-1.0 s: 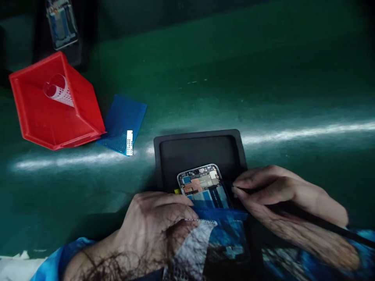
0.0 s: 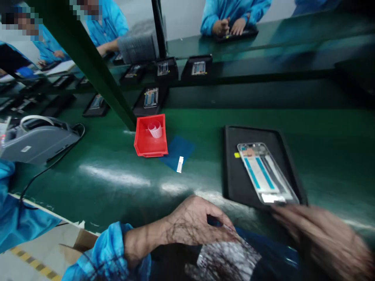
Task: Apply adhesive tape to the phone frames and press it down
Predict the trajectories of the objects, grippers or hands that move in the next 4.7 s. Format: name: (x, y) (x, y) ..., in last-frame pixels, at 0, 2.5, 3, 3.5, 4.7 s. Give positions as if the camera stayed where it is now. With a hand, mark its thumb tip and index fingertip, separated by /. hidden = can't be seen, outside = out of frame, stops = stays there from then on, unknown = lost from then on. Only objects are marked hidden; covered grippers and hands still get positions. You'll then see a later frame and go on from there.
black tray with phone frame: (261, 168) (227, 103) stops
blue tape film with white dotted sheet: (243, 254) (236, 250) (237, 249) (243, 250) (242, 243)
long black stick tool: hidden (289, 267) hidden hidden (307, 224)
left hand: (249, 253)/(235, 241) (236, 228)/(235, 237) (233, 230)/(234, 236) (233, 230)/(234, 235) (239, 226)/(231, 233)
right hand: (271, 197)/(262, 194) (274, 255)/(283, 269) unknown

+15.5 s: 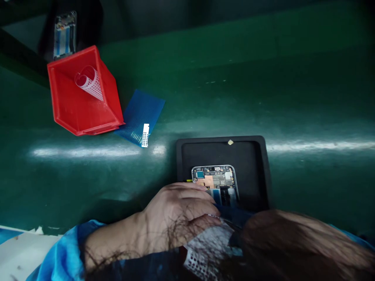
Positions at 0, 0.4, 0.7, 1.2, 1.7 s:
blue tape film with white dotted sheet: (216, 240) (225, 239) (226, 237) stops

